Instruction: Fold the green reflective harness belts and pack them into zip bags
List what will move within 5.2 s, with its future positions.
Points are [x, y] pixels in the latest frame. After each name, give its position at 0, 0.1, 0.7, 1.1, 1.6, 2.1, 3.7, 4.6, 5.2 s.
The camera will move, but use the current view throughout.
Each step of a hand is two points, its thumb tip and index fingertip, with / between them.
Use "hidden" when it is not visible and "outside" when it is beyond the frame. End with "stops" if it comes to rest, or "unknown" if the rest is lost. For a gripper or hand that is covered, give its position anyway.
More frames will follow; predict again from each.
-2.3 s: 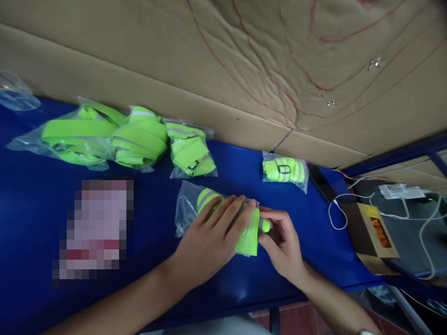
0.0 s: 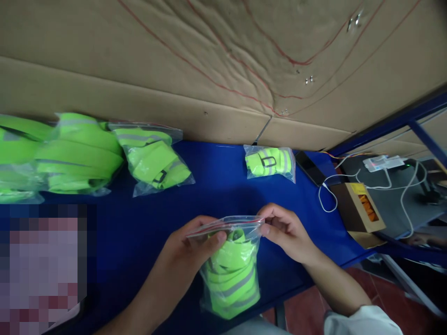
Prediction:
green reflective harness belt: [232, 272] [233, 270] [234, 274] [236, 277] [237, 282] [237, 283] [240, 302] [246, 281] [232, 267]
clear zip bag: [230, 264] [232, 263] [233, 267] [235, 271] [236, 274] [236, 276] [240, 296] [245, 276] [232, 261]
left hand: [229, 229]/[225, 233] [228, 230]/[224, 240] [233, 235]/[229, 234] [236, 238]/[233, 236] [238, 242]/[234, 240] [238, 240]/[236, 241] unknown
right hand: [259, 230]/[258, 227] [260, 227]/[262, 226] [258, 225]/[262, 227] [254, 232]/[257, 231] [250, 236]/[252, 234] [250, 235]/[253, 235] [244, 251]/[246, 250] [258, 232]/[254, 227] [265, 218]/[267, 224]

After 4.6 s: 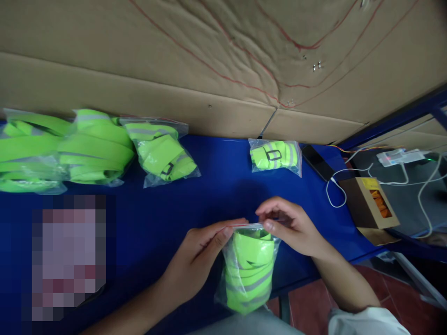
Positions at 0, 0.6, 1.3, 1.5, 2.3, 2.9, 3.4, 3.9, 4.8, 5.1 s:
green reflective harness belt: [249, 270] [236, 256] [255, 242] [247, 230] [289, 148] stops
clear zip bag: [249, 265] [236, 251] [256, 236] [245, 225] [288, 148] stops
green reflective harness belt: [163, 154] [163, 154] [163, 154] [163, 154] [163, 154] [163, 154] [163, 154] [219, 185] [209, 217] [205, 219]
clear zip bag: [162, 151] [162, 151] [162, 151] [162, 151] [162, 151] [162, 151] [162, 151] [224, 181] [213, 218] [209, 222]
left hand: [235, 226]/[244, 221] [218, 212]/[228, 209] [253, 269]/[243, 220] [246, 245]/[228, 211] [228, 228]/[226, 208] [232, 236]/[233, 215] [197, 183]/[180, 146] [216, 218]/[232, 198] [225, 246]/[221, 244] [231, 253]/[228, 243]
right hand: [261, 223]/[258, 219] [268, 209]/[271, 216] [288, 195]/[279, 208] [284, 183]/[263, 190] [299, 149]/[296, 150] [296, 169]/[285, 170] [277, 184]/[278, 169] [268, 202]/[262, 179] [227, 243]/[231, 243] [226, 256]/[236, 262]

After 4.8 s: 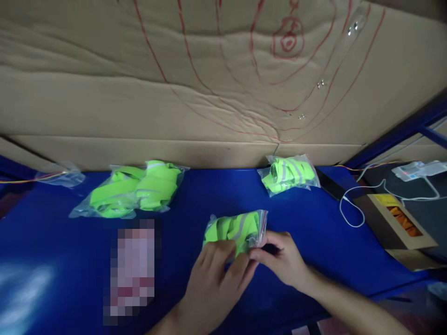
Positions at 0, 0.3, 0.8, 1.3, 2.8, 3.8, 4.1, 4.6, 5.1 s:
green reflective harness belt: [233, 233] [230, 235] [231, 235] [228, 236] [214, 233] [236, 235] [240, 241] [255, 233] [255, 213]
clear zip bag: [236, 233] [233, 238] [234, 241] [231, 243] [217, 240] [241, 241] [247, 247] [238, 233] outside
left hand: [247, 258]/[244, 254] [253, 262]/[249, 254] [247, 263]/[247, 260] [241, 265]/[244, 268] [230, 252]/[231, 264] [229, 245]/[239, 222] [230, 247]/[252, 235] [202, 239]/[221, 219] [2, 295]/outside
right hand: [249, 254]/[252, 255] [249, 264]/[257, 273] [252, 273]/[258, 273] [246, 265]/[255, 270] [246, 258]/[257, 269] [245, 246]/[247, 232] [246, 250]/[243, 245] [271, 229]/[271, 227] [270, 212]/[280, 221]

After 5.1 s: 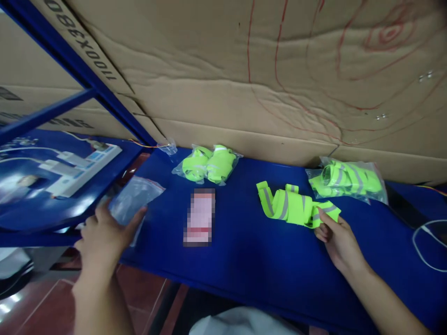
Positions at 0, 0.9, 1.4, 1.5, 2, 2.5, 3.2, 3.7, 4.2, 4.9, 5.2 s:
green reflective harness belt: [297, 207] [298, 197] stops
clear zip bag: [133, 203] [146, 203] stops
green reflective harness belt: [221, 164] [221, 164] [221, 164] [221, 164] [230, 161] [269, 214] [254, 216] [253, 213] [260, 211] [268, 215] [271, 213]
clear zip bag: [223, 164] [223, 164] [223, 164] [223, 164] [233, 161] [272, 217] [257, 216] [256, 213] [264, 213] [269, 215] [272, 216]
smartphone with lit screen: [200, 217] [200, 217] [191, 211] [193, 211] [188, 216] stops
left hand: [145, 204]/[107, 198] [226, 193]/[206, 172] [199, 220]/[181, 207] [206, 215]/[188, 199] [233, 166]/[234, 147] [262, 222]/[286, 219] [280, 238]/[283, 234] [284, 237]/[281, 234] [281, 238]/[282, 236] [271, 235]/[277, 203] [266, 221]/[274, 199]
right hand: [316, 210]/[324, 222] [299, 252]/[289, 248] [298, 249]/[289, 246] [297, 249]/[288, 246] [298, 246]/[287, 242] [300, 230]/[291, 226] [284, 240]/[283, 240] [283, 235]/[282, 237] [285, 242]/[286, 240] [297, 226]/[303, 235] [291, 233]/[295, 227]

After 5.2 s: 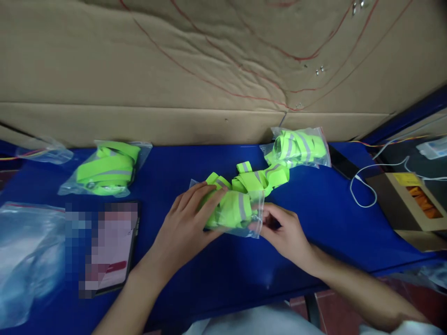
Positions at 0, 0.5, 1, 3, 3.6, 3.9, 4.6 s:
green reflective harness belt: [227, 208] [235, 212] [243, 221] [251, 211] [261, 195] stops
clear zip bag: [230, 209] [240, 215] [248, 224] outside outside [38, 253] [38, 253]
left hand: [223, 219]/[225, 192] [232, 227]/[234, 204] [234, 233]/[243, 219] outside [92, 222]/[73, 206] [22, 237]/[8, 211] [57, 200]/[35, 185]
right hand: [251, 225]/[255, 216] [251, 233]/[253, 202] [248, 240]/[249, 214] [276, 204]/[277, 192] [273, 206]/[273, 195] [275, 200]/[277, 186] [243, 251]/[231, 240]

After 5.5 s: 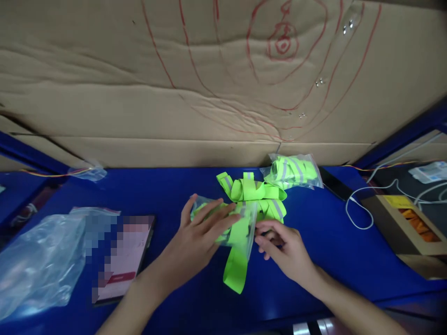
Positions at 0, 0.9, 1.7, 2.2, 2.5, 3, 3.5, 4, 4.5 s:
green reflective harness belt: [222, 223] [218, 238] [215, 236] [214, 237] [216, 237] [219, 231] [215, 245] [226, 236] [232, 238]
clear zip bag: [226, 225] [223, 239] [220, 236] [218, 236] [219, 237] [221, 232] [219, 245] [231, 237] [237, 240]
left hand: [214, 230]/[239, 218] [251, 260]/[248, 248] [235, 255]/[241, 256] [236, 248]/[240, 254] [242, 247]/[245, 253] [225, 237]/[229, 238] [243, 266]/[248, 245] [226, 244]/[230, 226] [233, 244]/[237, 225]
right hand: [257, 239]/[255, 228] [250, 241]/[252, 246] [251, 238]/[250, 251] [245, 254]/[251, 251] [246, 247]/[249, 252] [247, 244]/[261, 254] [243, 250]/[245, 248] [244, 252]/[246, 229] [250, 264]/[255, 234]

